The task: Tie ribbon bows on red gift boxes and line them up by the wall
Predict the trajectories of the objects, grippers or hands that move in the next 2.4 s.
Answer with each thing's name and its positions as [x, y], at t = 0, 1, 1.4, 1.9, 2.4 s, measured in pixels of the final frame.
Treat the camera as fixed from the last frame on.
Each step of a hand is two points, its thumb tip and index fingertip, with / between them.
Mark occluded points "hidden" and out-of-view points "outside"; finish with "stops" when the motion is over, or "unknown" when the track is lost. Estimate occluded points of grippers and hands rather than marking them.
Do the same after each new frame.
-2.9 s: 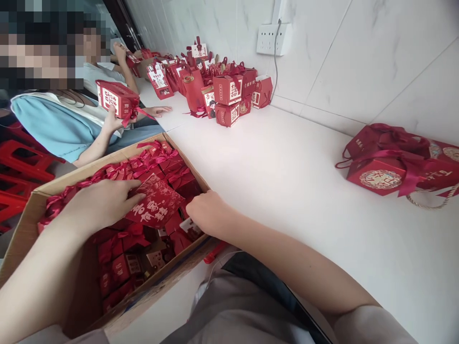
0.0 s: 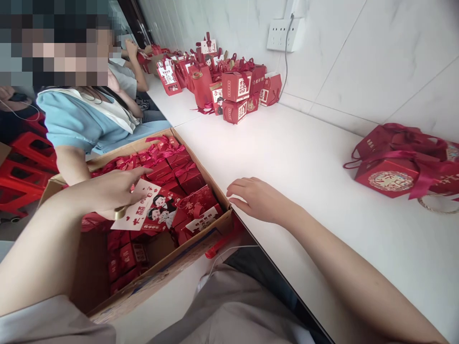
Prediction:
red and white gift bag with cartoon couple: [148, 210] [185, 198] stops
red hexagonal gift box with white label: hidden [148, 216] [148, 216] [149, 215] [144, 245]
left hand: [148, 192]/[147, 172] [201, 185]/[204, 184] [175, 179]/[179, 183] [154, 220]/[153, 199] [138, 248]/[147, 223]
right hand: [232, 198]/[230, 200] [206, 192]/[200, 194] [215, 193]/[212, 196] [236, 197]/[230, 200] [238, 196]/[232, 198]

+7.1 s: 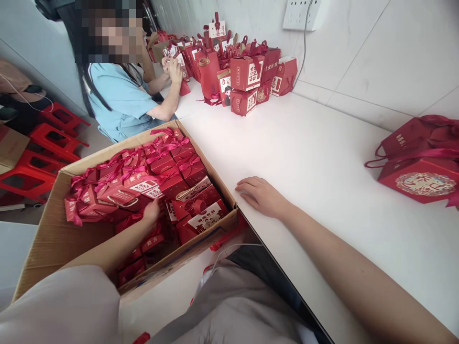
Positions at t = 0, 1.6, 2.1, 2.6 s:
left hand: [160, 195]/[164, 196] [162, 252]/[163, 238] unknown

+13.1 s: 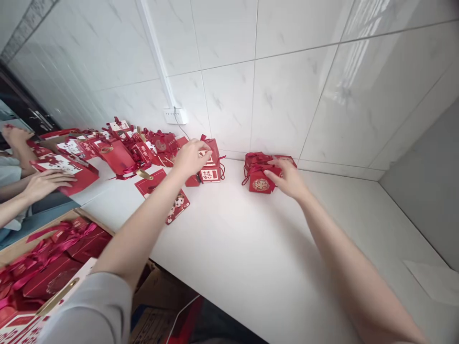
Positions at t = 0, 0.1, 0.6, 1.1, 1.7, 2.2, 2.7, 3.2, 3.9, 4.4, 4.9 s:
red hexagonal gift box with gold emblem and ribbon bow: [262, 180] [261, 178] [244, 197] [256, 220] [259, 224] [257, 224] [257, 222] [262, 218] [254, 202] [248, 219] [249, 221]
left hand: [213, 153]/[213, 152] [224, 155]/[224, 155] [235, 177]/[239, 177] [248, 211]/[256, 204] [251, 212]/[249, 213] [260, 214]/[244, 214] [256, 202]/[248, 211] [256, 201]/[251, 210] [252, 192]/[253, 198] [254, 198]/[246, 208] [253, 211]/[243, 208]
right hand: [266, 169]/[268, 161] [259, 173]/[263, 163] [264, 184]/[263, 177] [277, 213]/[271, 202] [274, 215]/[275, 219] [270, 208]/[276, 216] [271, 208]/[275, 216] [277, 199]/[277, 202] [251, 216]/[244, 217] [265, 235]/[258, 242] [270, 218]/[271, 216]

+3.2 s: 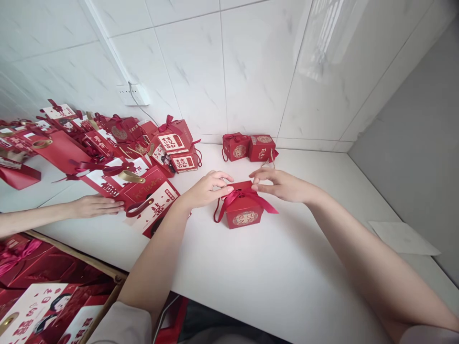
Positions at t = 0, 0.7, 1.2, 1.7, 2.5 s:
red hexagonal gift box with gold emblem and ribbon bow: [242, 205] [233, 190] [227, 209] [227, 211] [231, 214]
left hand: [232, 189]/[228, 200] [227, 180]/[230, 187] [230, 187]/[223, 198] [230, 201]/[219, 199] [228, 215]/[221, 208]
right hand: [254, 185]/[254, 188] [227, 207]/[220, 209] [242, 226]/[235, 235] [246, 207]/[249, 205] [246, 207]/[257, 209]

